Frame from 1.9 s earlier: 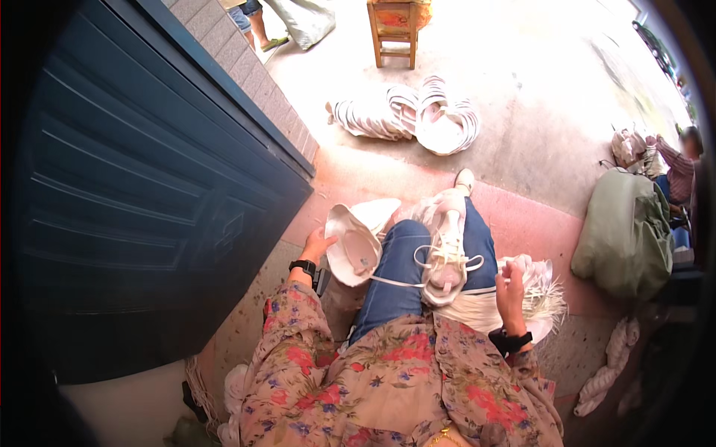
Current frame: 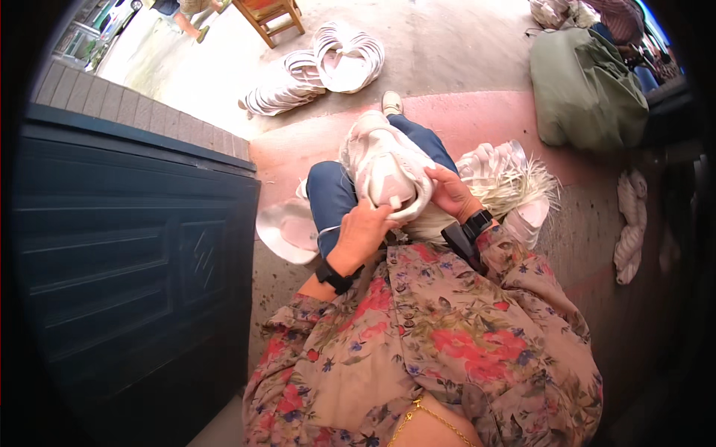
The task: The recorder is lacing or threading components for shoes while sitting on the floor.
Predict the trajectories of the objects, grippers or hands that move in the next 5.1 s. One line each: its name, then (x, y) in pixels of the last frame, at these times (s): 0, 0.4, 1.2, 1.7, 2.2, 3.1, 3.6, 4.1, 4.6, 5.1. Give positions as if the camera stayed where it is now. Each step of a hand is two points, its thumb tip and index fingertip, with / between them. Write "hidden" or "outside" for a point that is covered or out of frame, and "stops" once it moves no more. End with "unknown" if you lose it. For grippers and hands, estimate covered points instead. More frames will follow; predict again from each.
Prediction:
white and pink shoe upper: (389, 177) (382, 185) (373, 190) (379, 192) (386, 190) (380, 187) (386, 189) stops
flat cream shoelace: hidden hidden hidden hidden (423, 195) (393, 193) (386, 166) (384, 169) (384, 169) (377, 170)
left hand: (393, 227)/(390, 207) (383, 232)/(381, 219) (365, 201)/(349, 204) (371, 201)/(358, 203) (383, 197)/(379, 189) (387, 199)/(383, 204) (378, 172)/(373, 168) (380, 169)/(375, 170) (379, 168)/(374, 168) (373, 174)/(368, 167)
right hand: (428, 169)/(415, 161) (423, 185)/(402, 206) (394, 209)/(398, 187) (399, 204)/(402, 187) (439, 188)/(437, 187) (403, 179)/(395, 169) (395, 166)/(396, 169) (393, 165)/(394, 168) (391, 167)/(393, 170) (386, 165)/(382, 163)

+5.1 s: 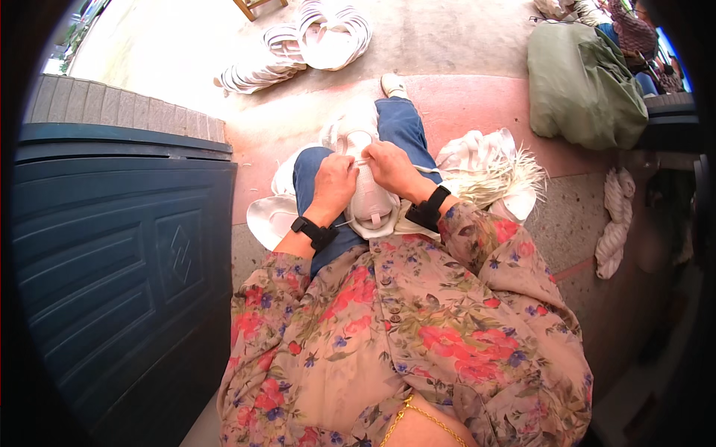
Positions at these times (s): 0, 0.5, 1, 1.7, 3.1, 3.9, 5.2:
flat cream shoelace: (360, 163) (366, 162) (348, 170) (362, 163) (364, 163) (366, 166) (355, 168)
left hand: (356, 168)/(350, 160) (346, 164)/(346, 161) (122, 262)/(126, 271) (290, 168)/(292, 159) (341, 168)/(342, 168) (347, 177)/(343, 176) (350, 174)/(349, 172)
right hand: (370, 158)/(365, 156) (377, 163)/(379, 154) (603, 132)/(600, 135) (406, 165)/(405, 164) (378, 157)/(385, 158) (390, 170)/(386, 167) (361, 176)/(364, 174)

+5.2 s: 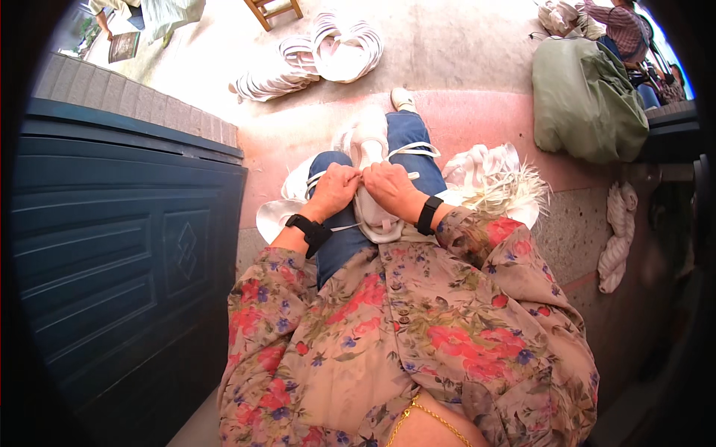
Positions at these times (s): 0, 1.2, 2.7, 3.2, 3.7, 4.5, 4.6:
white and pink shoe upper: (375, 201) (384, 187) (377, 193) stops
flat cream shoelace: (365, 173) (389, 159) hidden (382, 165) (372, 168) stops
left hand: (360, 179)/(359, 177) (385, 170)/(385, 165) (373, 142)/(374, 140) (360, 158)/(365, 156) (178, 148)/(177, 159) (350, 185)/(352, 181) (350, 186)/(351, 183)
right hand: (371, 181)/(373, 180) (396, 156)/(386, 158) unknown

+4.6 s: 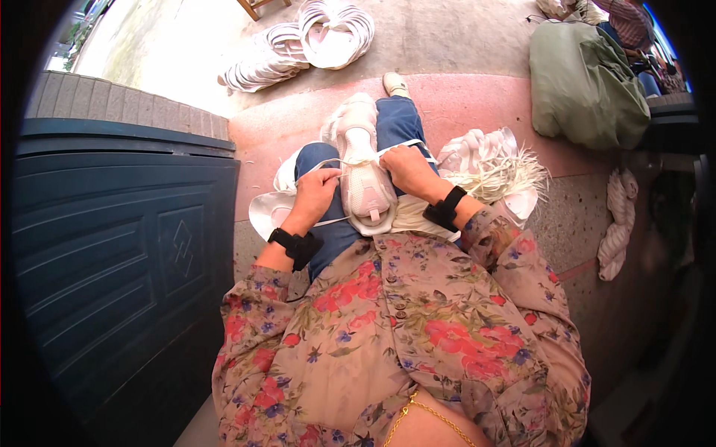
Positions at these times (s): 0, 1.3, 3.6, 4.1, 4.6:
left hand: (338, 178)/(340, 174) (352, 180)/(343, 179) (338, 159)/(333, 165) (337, 147)/(341, 163) (261, 134)/(270, 143)
right hand: (388, 166)/(387, 167) (381, 175)/(390, 170) (356, 175)/(360, 175) unknown

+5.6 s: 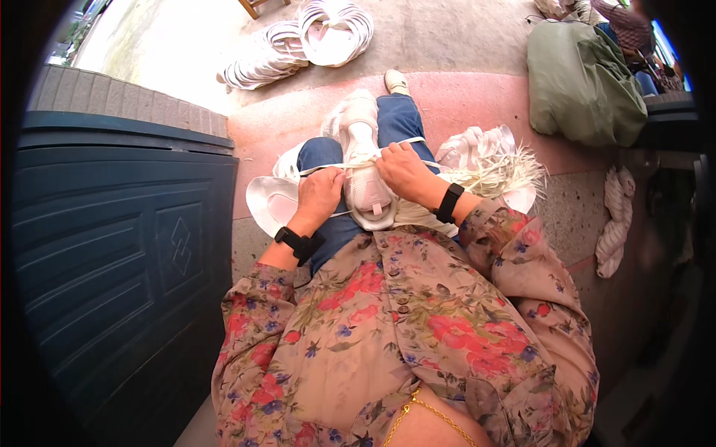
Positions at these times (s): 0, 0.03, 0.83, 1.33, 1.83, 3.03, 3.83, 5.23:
flat cream shoelace: (361, 163) (361, 163) (362, 164) (364, 163) (373, 160) (375, 168) (361, 163) (374, 170)
left hand: (344, 177)/(342, 176) (343, 176)/(341, 176) (338, 173)/(337, 176) (354, 180)/(342, 177) (363, 160)/(355, 159) (354, 150)/(357, 146) (345, 168)/(344, 149) (356, 176)/(354, 180)
right hand: (389, 169)/(390, 167) (388, 170)/(387, 167) (392, 170)/(390, 170) (389, 172)/(395, 169) (390, 174)/(396, 171) (628, 76)/(607, 63) (356, 179)/(357, 181) (587, 126)/(581, 114)

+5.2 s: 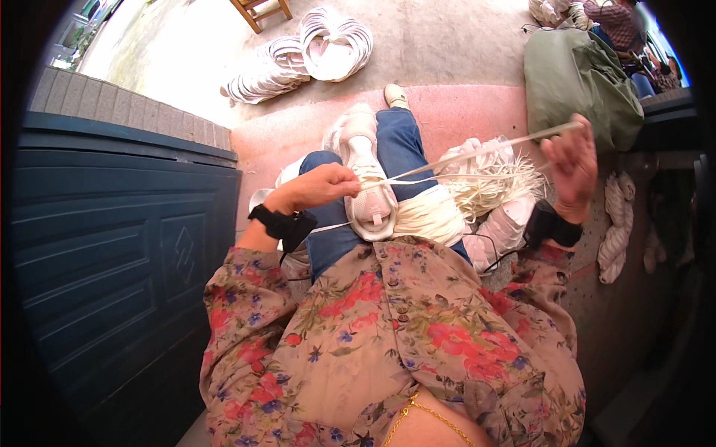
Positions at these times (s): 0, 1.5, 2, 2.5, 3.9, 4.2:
left hand: (356, 187)/(355, 192) (354, 197)/(352, 197) (371, 186)/(372, 189) (373, 184)/(366, 180) (333, 175)/(331, 155) (352, 187)/(351, 163)
right hand: (579, 130)/(572, 119) (395, 198)/(400, 198) (386, 188)/(381, 167) (385, 174)/(385, 162) (378, 181)/(375, 178) (377, 184)/(374, 177)

